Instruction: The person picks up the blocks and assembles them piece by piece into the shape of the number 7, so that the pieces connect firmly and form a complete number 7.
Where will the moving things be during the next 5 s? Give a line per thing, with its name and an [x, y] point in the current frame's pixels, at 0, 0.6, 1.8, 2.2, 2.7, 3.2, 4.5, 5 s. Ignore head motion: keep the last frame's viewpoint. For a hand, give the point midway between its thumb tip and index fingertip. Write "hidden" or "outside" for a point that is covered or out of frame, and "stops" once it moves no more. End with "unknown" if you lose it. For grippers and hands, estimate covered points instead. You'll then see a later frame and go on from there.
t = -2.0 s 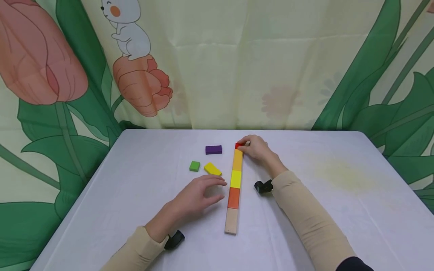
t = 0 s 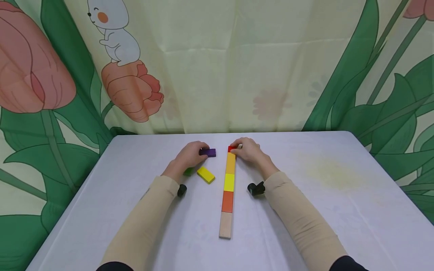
purple rectangular block: [207, 153] [217, 150] [220, 149] stops
left hand: [211, 153] [220, 150] [223, 149] [223, 149] [223, 149] [218, 150] [212, 178] [211, 174]

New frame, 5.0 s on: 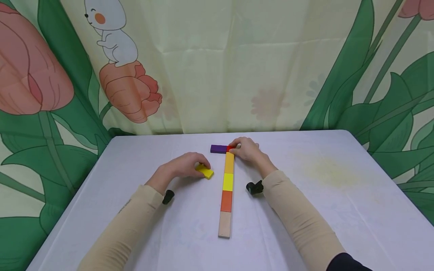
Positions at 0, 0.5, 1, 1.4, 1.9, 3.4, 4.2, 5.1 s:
yellow rectangular block: [205, 171] [201, 160] [200, 153] [202, 149] stops
left hand: [209, 174] [206, 162] [205, 155] [206, 151] [208, 149] [208, 148] [209, 149] [200, 154]

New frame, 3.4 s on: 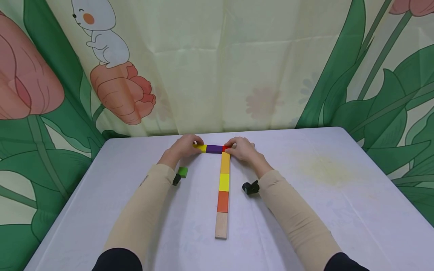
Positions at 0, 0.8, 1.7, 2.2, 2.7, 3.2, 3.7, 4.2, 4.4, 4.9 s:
small green block: [182, 172] [182, 172] [182, 172] [182, 172] [182, 171] [182, 170] [183, 163] [183, 157] [183, 154] [184, 149]
left hand: [204, 149] [204, 149] [195, 154] [190, 165] [187, 172] [186, 173] [187, 166] [186, 159] [187, 155] [188, 150]

